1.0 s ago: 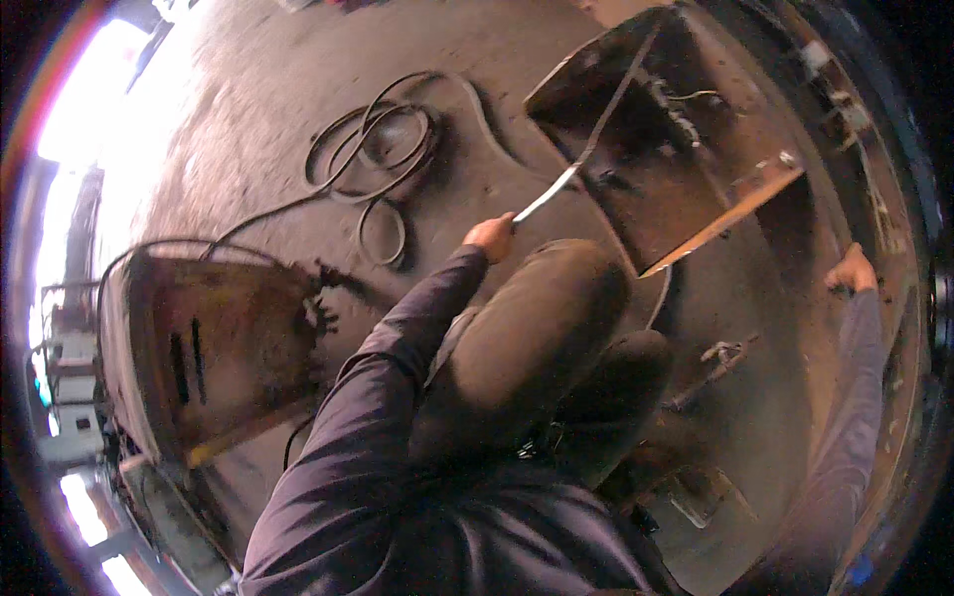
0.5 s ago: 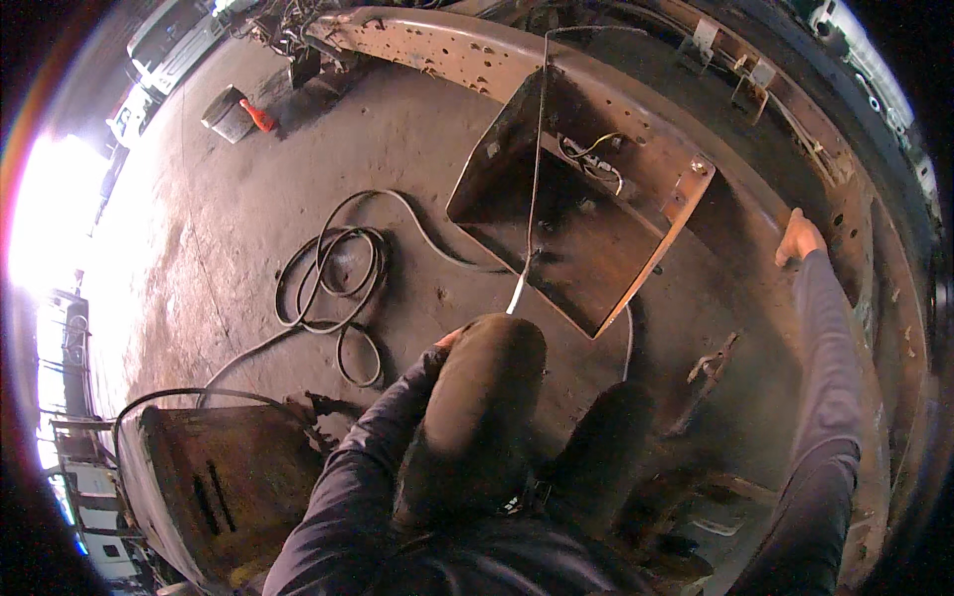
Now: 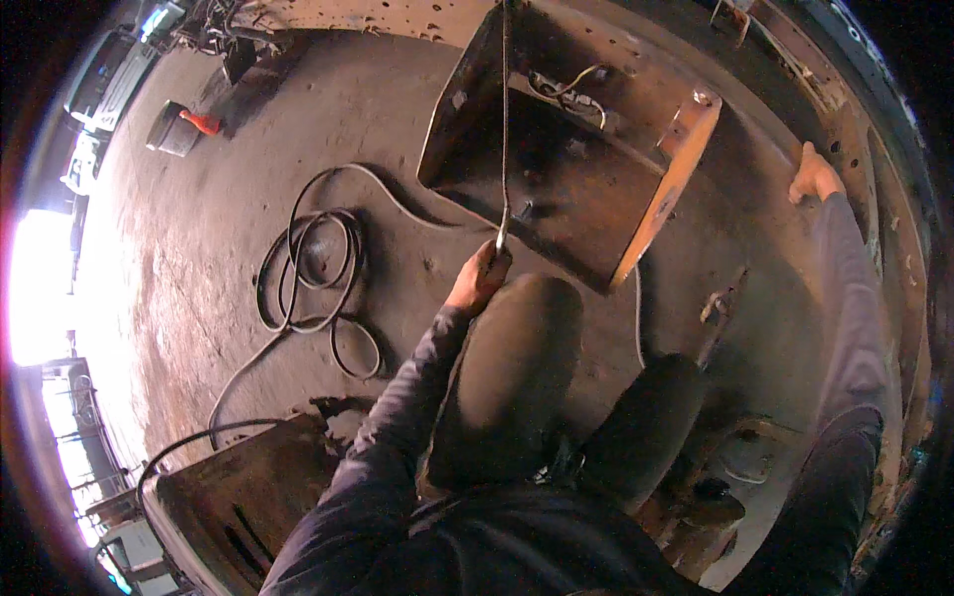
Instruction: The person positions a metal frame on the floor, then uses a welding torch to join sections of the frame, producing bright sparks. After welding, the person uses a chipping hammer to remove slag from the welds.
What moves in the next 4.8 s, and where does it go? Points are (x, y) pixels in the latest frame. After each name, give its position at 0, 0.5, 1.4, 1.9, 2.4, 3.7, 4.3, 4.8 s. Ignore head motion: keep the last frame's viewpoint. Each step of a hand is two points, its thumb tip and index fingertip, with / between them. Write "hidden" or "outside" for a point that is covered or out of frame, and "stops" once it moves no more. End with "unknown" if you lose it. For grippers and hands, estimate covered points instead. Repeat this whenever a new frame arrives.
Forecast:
bent metal rod with silver end: (505, 134) (458, 131) (485, 142) (472, 147) (484, 167) stops
rusty box-shaped metal frame: (559, 156) (559, 156) (559, 156) (559, 156) (559, 156) (561, 171) (548, 176) (579, 186)
left hand: (509, 259)/(507, 255) (484, 249)/(478, 251) (499, 266)/(500, 246) (484, 239)/(484, 222) (470, 189)/(476, 183) (568, 234)/(563, 225) (560, 233)/(556, 226) (567, 237)/(562, 229)
right hand: (801, 200)/(813, 147) (808, 209)/(822, 159) (817, 204)/(828, 150) (809, 197)/(817, 143) (804, 197)/(810, 146) (812, 194)/(825, 175) (624, 259)/(627, 253) (626, 263)/(641, 248)

